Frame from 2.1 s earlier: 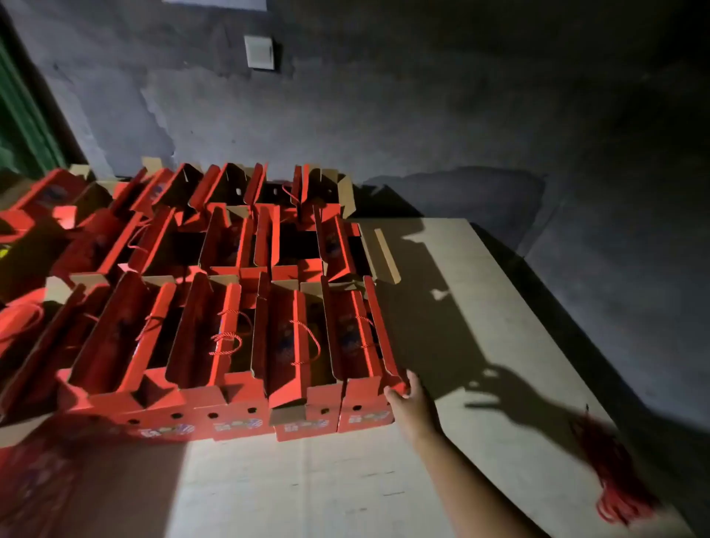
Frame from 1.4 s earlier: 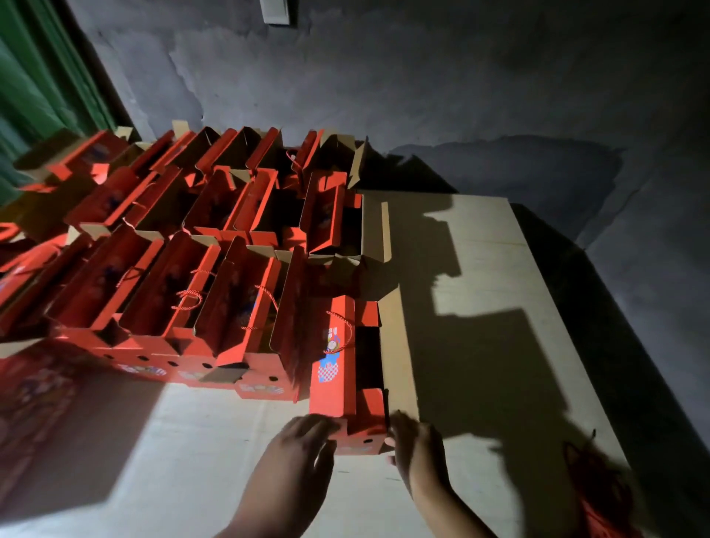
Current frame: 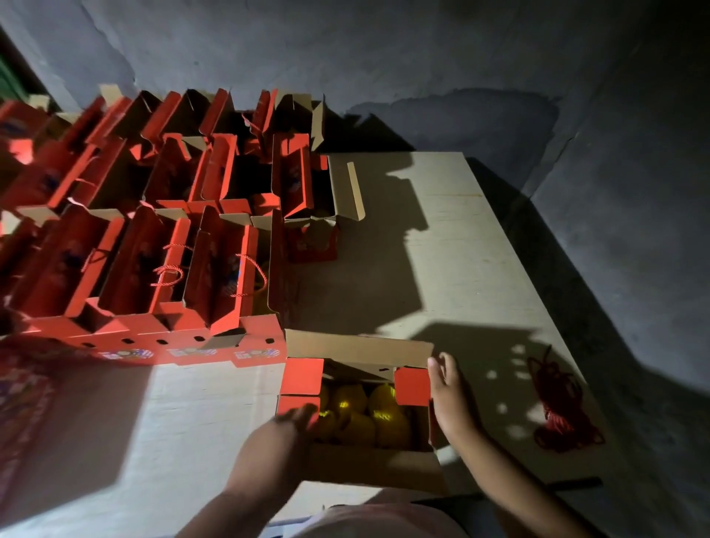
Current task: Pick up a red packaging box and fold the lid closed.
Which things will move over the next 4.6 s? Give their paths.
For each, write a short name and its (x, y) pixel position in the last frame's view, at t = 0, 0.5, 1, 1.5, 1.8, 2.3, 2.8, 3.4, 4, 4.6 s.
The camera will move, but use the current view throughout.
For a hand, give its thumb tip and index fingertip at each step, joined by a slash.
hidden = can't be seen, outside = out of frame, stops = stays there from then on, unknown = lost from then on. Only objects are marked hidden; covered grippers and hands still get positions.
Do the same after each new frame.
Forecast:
right hand: (431, 359)/(440, 351) (422, 420)/(421, 402) (414, 436)/(427, 388) (410, 457)/(412, 401) (411, 463)/(409, 412) (406, 452)/(405, 404) (413, 407)/(428, 372) (400, 429)/(412, 377) (400, 399)/(390, 364) (380, 464)/(397, 374)

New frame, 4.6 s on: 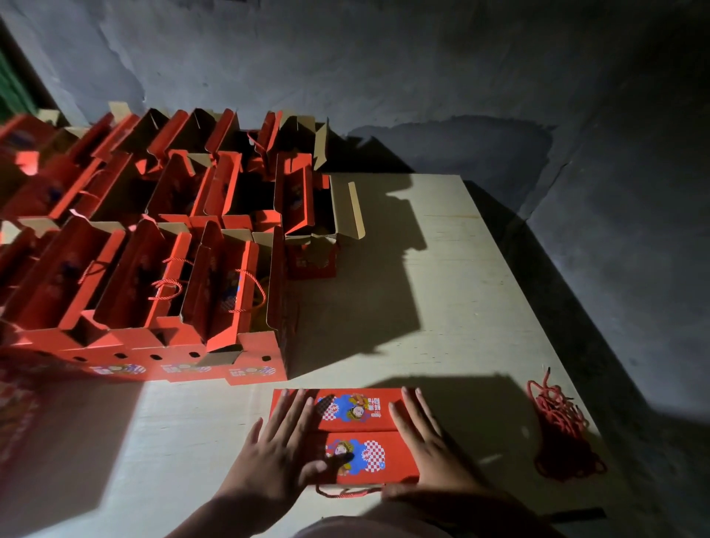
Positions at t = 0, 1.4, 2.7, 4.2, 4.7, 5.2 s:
red fruit packaging box: (349, 436) (353, 435) (348, 424) (387, 413) hidden hidden
left hand: (326, 462)/(309, 399) (318, 489)/(317, 418) (304, 458)/(259, 422) (371, 494)/(366, 414) unknown
right hand: (378, 491)/(396, 396) (362, 396)/(358, 375) (363, 375)/(331, 331) (394, 416)/(391, 386) unknown

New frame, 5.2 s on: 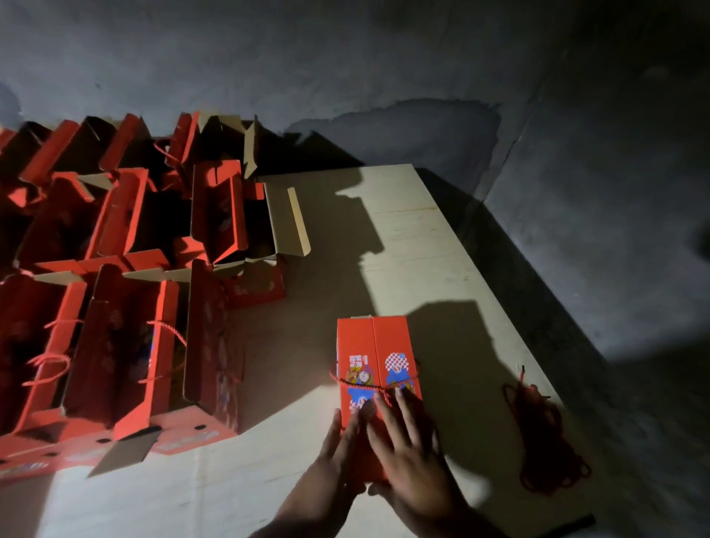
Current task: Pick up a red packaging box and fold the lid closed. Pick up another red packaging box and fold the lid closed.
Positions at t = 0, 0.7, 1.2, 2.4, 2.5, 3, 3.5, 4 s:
red fruit packaging box: (244, 231) (244, 231) (244, 231) (244, 231) (244, 231) (244, 231) (270, 256) (304, 289)

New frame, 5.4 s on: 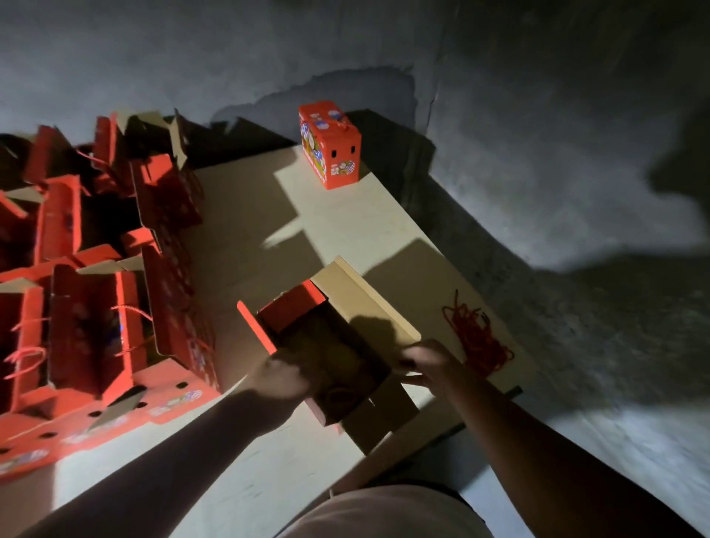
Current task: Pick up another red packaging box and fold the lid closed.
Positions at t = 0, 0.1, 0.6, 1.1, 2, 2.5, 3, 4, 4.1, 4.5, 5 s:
red fruit packaging box: (331, 353) (326, 356) (302, 393) (309, 393) (308, 408) (300, 411) (300, 409) (299, 409) (300, 408) (300, 402) (298, 400)
left hand: (296, 394)/(297, 401) (290, 413)/(294, 419) (333, 461)/(333, 467) (254, 469)/(264, 463) (235, 486)/(205, 437) (239, 477)/(211, 433) (240, 476)/(213, 432) (216, 510)/(222, 442) (241, 520)/(228, 449) (231, 471)/(234, 446) (263, 489)/(241, 436)
right hand: (395, 354)/(391, 357) (390, 343)/(392, 345) (352, 333)/(352, 323) (365, 328)/(383, 333) (406, 328)/(400, 324) (365, 340)/(358, 331) (359, 363)/(343, 339) (364, 392)/(346, 361) (367, 394)/(349, 366) (397, 402)/(364, 383) (365, 424)/(360, 368)

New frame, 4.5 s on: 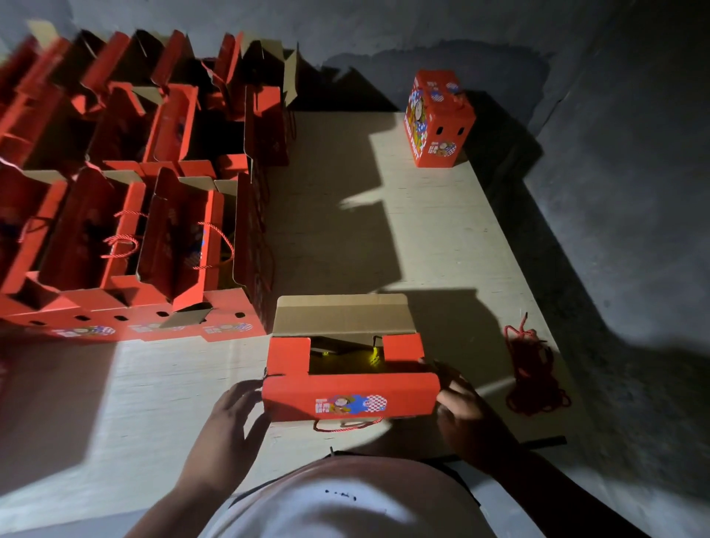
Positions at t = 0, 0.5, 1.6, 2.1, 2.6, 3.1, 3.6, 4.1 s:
left hand: (270, 412)/(278, 390) (292, 440)/(284, 383) (289, 435)/(285, 390) (277, 393)/(278, 379) (289, 378)/(286, 334) (297, 401)/(275, 346) (303, 381)/(316, 330) (313, 385)/(315, 333)
right hand: (443, 407)/(416, 377) (406, 417)/(415, 361) (408, 409)/(410, 365) (414, 383)/(410, 371) (406, 368)/(408, 321) (397, 396)/(409, 332) (390, 364)/(379, 330) (389, 366)/(376, 332)

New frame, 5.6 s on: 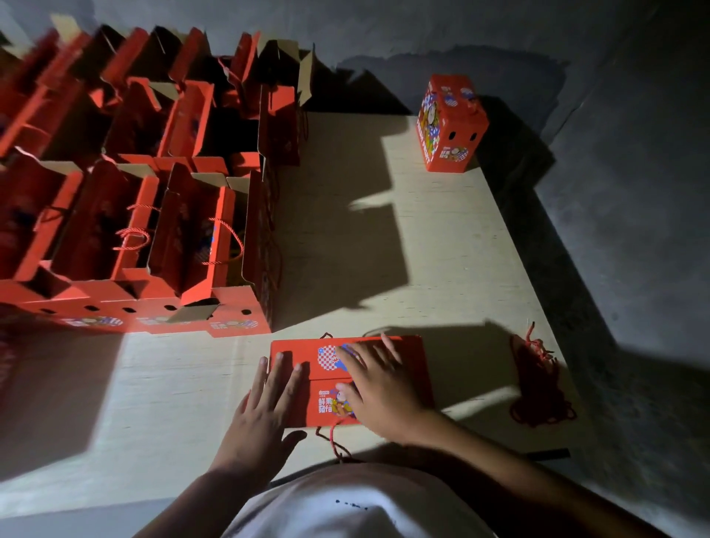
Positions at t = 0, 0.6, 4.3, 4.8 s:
left hand: (306, 436)/(296, 364) (306, 430)/(303, 378) unknown
right hand: (337, 384)/(340, 350) (328, 341)/(330, 313) unknown

